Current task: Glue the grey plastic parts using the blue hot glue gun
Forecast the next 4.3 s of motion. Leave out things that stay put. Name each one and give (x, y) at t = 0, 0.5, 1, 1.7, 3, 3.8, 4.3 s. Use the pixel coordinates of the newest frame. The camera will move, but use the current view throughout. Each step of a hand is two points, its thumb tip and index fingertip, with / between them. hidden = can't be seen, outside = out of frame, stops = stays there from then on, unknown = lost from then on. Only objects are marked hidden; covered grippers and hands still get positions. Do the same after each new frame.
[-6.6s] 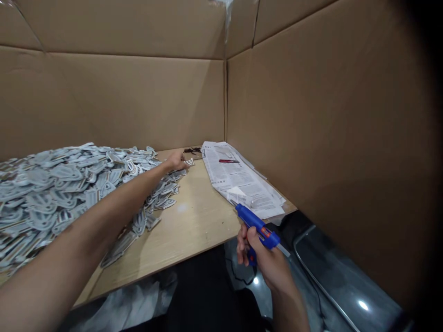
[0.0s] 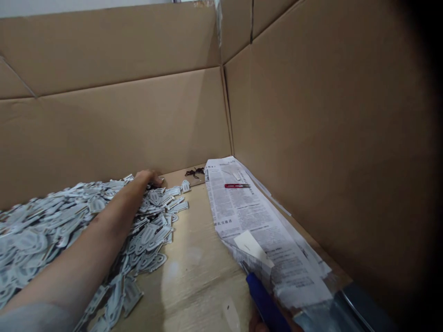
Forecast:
blue hot glue gun: hidden hidden (279, 322) hidden (247, 276) (211, 331) outside
small bunch of grey plastic parts: hidden (158, 179) (181, 163) (221, 246) hidden hidden hidden
flat grey plastic part: hidden hidden hidden hidden (206, 256) outside (167, 328)

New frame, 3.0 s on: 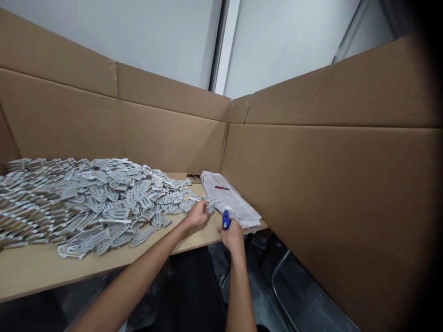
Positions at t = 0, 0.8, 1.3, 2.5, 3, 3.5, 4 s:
blue hot glue gun: (226, 219) (217, 217) (216, 217) (211, 217) (218, 223) (211, 227) (212, 226)
flat grey plastic part: (209, 207) (199, 220) (197, 219) (194, 220) stops
left hand: (212, 216)/(209, 211) (207, 227)/(203, 225) (200, 220)/(198, 220) (200, 220)/(198, 217) (195, 215)/(193, 217) (200, 225)/(198, 222) (199, 227)/(202, 218)
right hand: (221, 229)/(224, 226) (212, 220)/(213, 222) (209, 220)/(209, 221) (203, 221)/(205, 225) (209, 225)/(210, 228) (203, 229)/(202, 231) (204, 229)/(208, 237)

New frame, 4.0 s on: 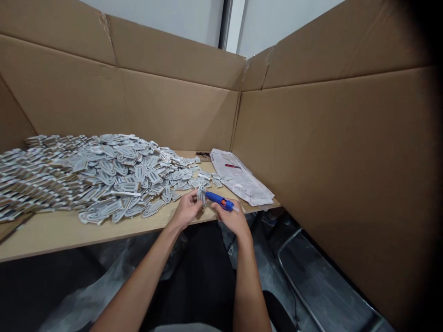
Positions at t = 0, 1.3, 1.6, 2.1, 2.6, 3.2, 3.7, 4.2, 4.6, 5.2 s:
blue hot glue gun: (219, 201) (214, 204) (213, 198) (240, 191) (238, 192) (248, 191) (246, 191) (234, 198) (225, 202) (224, 203)
flat grey plastic part: (201, 196) (200, 196) (199, 196) (214, 204) (213, 200) (212, 200) (211, 200) (205, 194) (205, 201) (204, 202)
left hand: (207, 202)/(210, 193) (207, 201)/(207, 198) (206, 199)/(203, 199) (218, 212)/(215, 214) (213, 200)/(212, 209) (214, 202)/(213, 210) (213, 204)/(212, 204) (209, 195)/(205, 195) (208, 197)/(204, 203) (207, 197)/(204, 204)
right hand: (211, 204)/(216, 211) (206, 207)/(210, 214) (206, 202)/(208, 204) (234, 187)/(222, 191) (230, 190)/(227, 201) (243, 188)/(230, 200) (239, 188)/(226, 199) (228, 201)/(227, 205) (218, 205)/(218, 210) (217, 205)/(219, 211)

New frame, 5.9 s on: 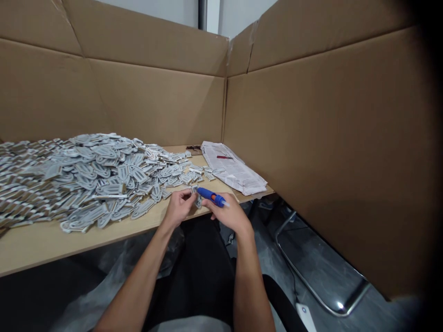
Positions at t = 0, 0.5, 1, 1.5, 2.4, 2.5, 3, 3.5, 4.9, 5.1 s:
blue hot glue gun: (212, 197) (206, 196) (223, 185) (227, 187) (240, 186) (241, 187) (234, 185) stops
flat grey plastic part: (197, 197) (196, 198) (198, 208) (199, 209) (155, 176) (129, 164) hidden hidden hidden hidden
flat grey plastic part: hidden hidden hidden hidden hidden hidden hidden (180, 174) hidden (200, 189)
left hand: (202, 192)/(197, 203) (198, 193)/(193, 201) (203, 207)/(207, 210) (205, 207)/(208, 210) (169, 177)/(165, 183) (146, 160)/(137, 165) (173, 163)/(166, 156) (182, 172)/(181, 178) unknown
right hand: (203, 202)/(204, 207) (199, 203)/(202, 205) (215, 183)/(209, 191) (217, 186)/(219, 198) (230, 185)/(227, 192) (231, 185)/(227, 193) (225, 185)/(222, 192) stops

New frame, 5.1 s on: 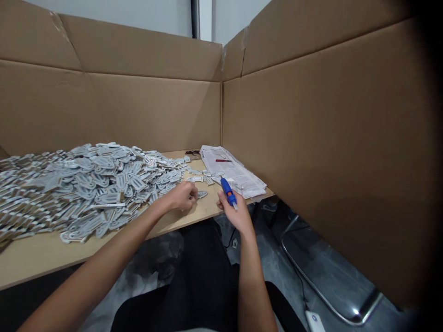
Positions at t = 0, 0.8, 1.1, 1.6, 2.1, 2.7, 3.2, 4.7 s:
blue hot glue gun: (228, 192) (223, 192) (222, 192) (223, 193) (221, 193) (208, 194) (217, 189) (216, 190)
flat grey plastic part: (199, 195) (178, 185) (179, 183) (185, 184) (190, 185) (184, 191) (187, 192) (189, 197)
left hand: (192, 201)/(196, 204) (181, 188)/(176, 191) (182, 187)/(177, 191) (186, 190)/(182, 192) (193, 191)/(191, 195) (188, 194)/(181, 193) (192, 197)/(185, 193) (187, 195)/(186, 192)
right hand: (221, 193)/(221, 198) (215, 194)/(217, 199) (215, 194)/(216, 199) (215, 194)/(217, 199) (213, 195)/(215, 200) (206, 203)/(207, 198) (208, 191)/(209, 195) (204, 191)/(204, 192)

